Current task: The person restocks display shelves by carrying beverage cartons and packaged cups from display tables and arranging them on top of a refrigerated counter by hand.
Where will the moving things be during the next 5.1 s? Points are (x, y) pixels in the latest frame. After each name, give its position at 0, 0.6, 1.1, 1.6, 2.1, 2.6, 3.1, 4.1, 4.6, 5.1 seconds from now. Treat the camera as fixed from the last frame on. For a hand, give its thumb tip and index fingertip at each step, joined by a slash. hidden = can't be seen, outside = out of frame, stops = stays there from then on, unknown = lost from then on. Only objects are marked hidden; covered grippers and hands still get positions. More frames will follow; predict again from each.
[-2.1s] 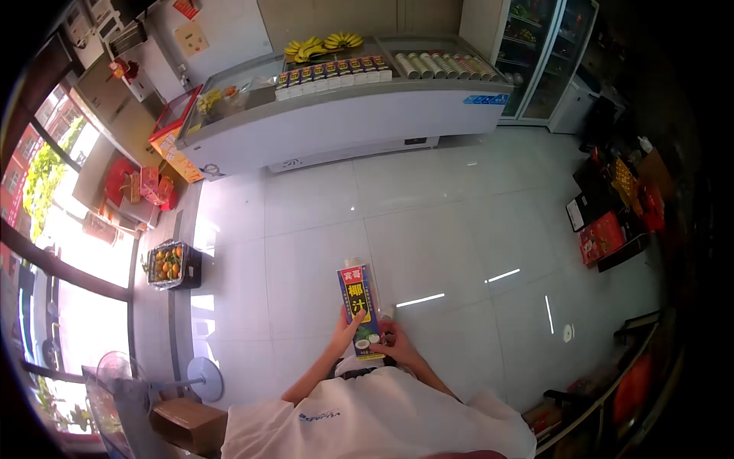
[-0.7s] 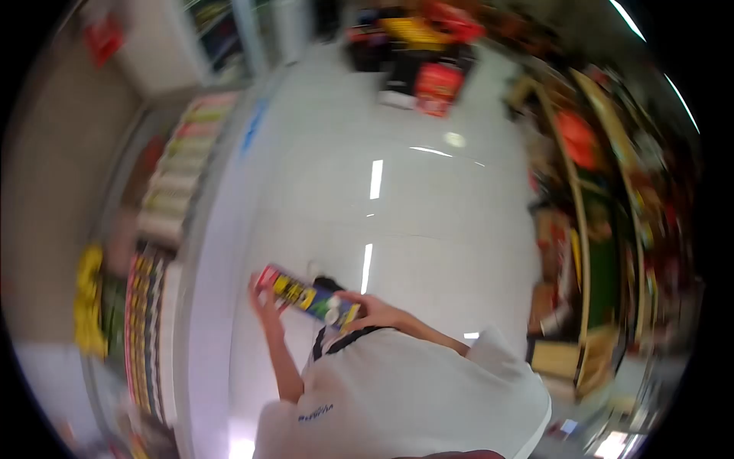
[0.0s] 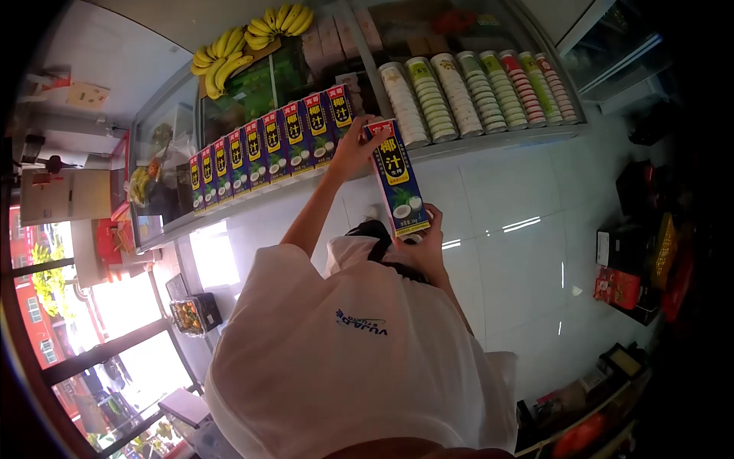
blue coconut juice carton: (397, 178) (369, 108) (369, 108) (372, 110) (378, 114) hidden hidden hidden hidden hidden
sleeve of red paper cups: (556, 88) (556, 88) (556, 88) (556, 88) (556, 88) (556, 88) (567, 89) (656, 300) (651, 363) (621, 400)
left hand: (384, 131)/(373, 119) (364, 81)/(357, 75) (360, 82)/(357, 73) (360, 83)/(358, 74) (425, 87)/(425, 68) (538, 65)/(534, 53) (550, 58)/(543, 50) (676, 284)/(673, 283) (664, 355)/(664, 354) (626, 395)/(625, 394)
right hand: (396, 236)/(424, 205) (370, 151)/(394, 127) (367, 155)/(393, 129) (368, 157)/(404, 129) (469, 228)/(471, 224) (557, 213)/(555, 208) (583, 114)/(579, 116) (645, 310)/(643, 303) (645, 366)/(641, 363) (624, 396)/(617, 398)

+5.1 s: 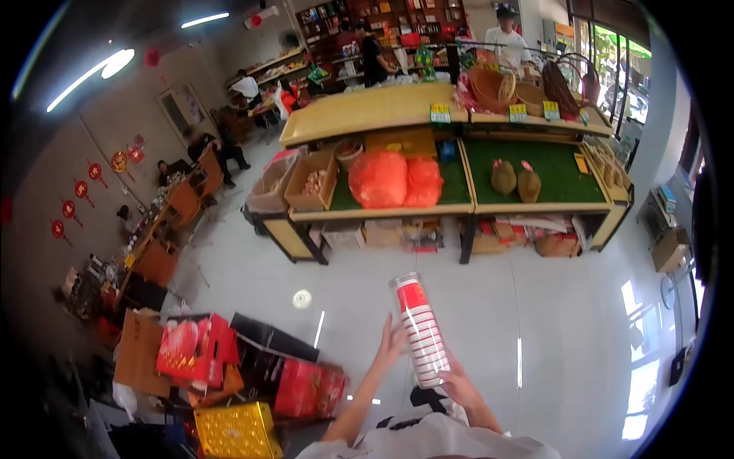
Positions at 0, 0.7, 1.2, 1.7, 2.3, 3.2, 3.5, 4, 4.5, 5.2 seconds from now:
sleeve of red paper cups: (420, 329) (322, 210) (312, 153) (302, 118) (291, 121) stops
left hand: (404, 337)/(389, 320) (335, 243)/(315, 229) (308, 173)/(302, 162) (301, 131)/(296, 125) (291, 130)/(287, 125) (281, 148)/(274, 140) (309, 240)/(317, 240) (392, 255)/(394, 259) (459, 355)/(460, 357) outside
right hand: (442, 375)/(438, 349) (330, 237)/(340, 218) (315, 171)/(325, 159) (302, 127)/(311, 121) (292, 126)/(298, 126) (299, 162)/(300, 156) (353, 287)/(360, 289) (311, 315)/(315, 319) (343, 324)/(343, 326) (358, 381)/(357, 382)

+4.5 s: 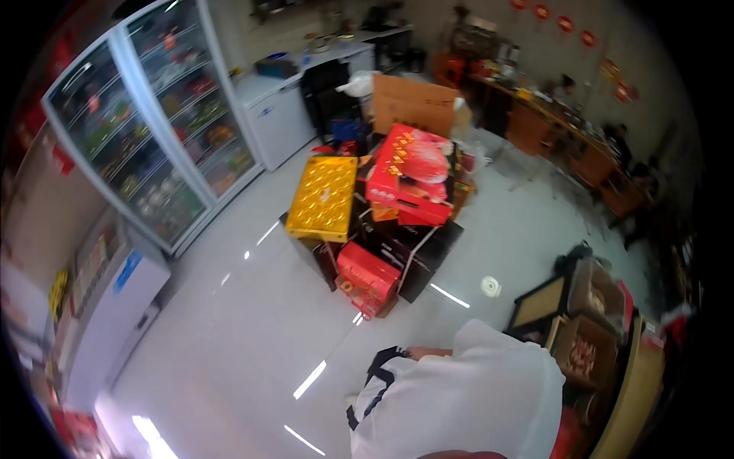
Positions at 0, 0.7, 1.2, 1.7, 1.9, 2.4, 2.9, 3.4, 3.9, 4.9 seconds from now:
sleeve of green paper cups: hidden hidden hidden (107, 237) (107, 237) (107, 237) (106, 238) (105, 232) (123, 280) (228, 400)
left hand: (293, 431)/(295, 429) (223, 311)/(227, 314) (204, 306)/(208, 309) (147, 290)/(149, 291) (138, 282)/(140, 282) (128, 273)/(132, 275) (108, 244)/(110, 252) (110, 242)/(113, 248) (138, 268)/(153, 282) (212, 383)/(244, 390)
right hand: (402, 357)/(403, 354) (330, 343)/(333, 341) (298, 327)/(302, 327) (209, 271)/(209, 272) (191, 252)/(192, 254) (137, 219)/(139, 220) (106, 226)/(112, 224) (103, 219)/(107, 221) (103, 286)/(102, 294) (227, 396)/(239, 407)

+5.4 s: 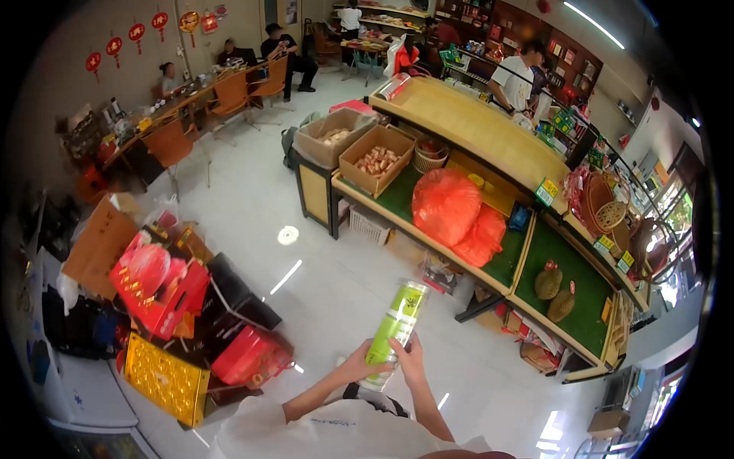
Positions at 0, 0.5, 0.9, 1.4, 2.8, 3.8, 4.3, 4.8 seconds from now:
sleeve of green paper cups: (395, 334) (416, 195) (427, 116) (412, 80) (407, 82) hidden hidden hidden
left hand: (391, 367)/(382, 341) (412, 227)/(394, 202) (424, 146)/(408, 130) (411, 97)/(402, 89) (406, 181)/(415, 170) (548, 342)/(546, 348) outside outside
right hand: (393, 342)/(401, 330) (408, 227)/(410, 220) (427, 138)/(432, 134) (409, 107)/(421, 98) (398, 273)/(396, 277) (381, 384)/(379, 387) (364, 427)/(362, 428) (336, 446)/(337, 445)

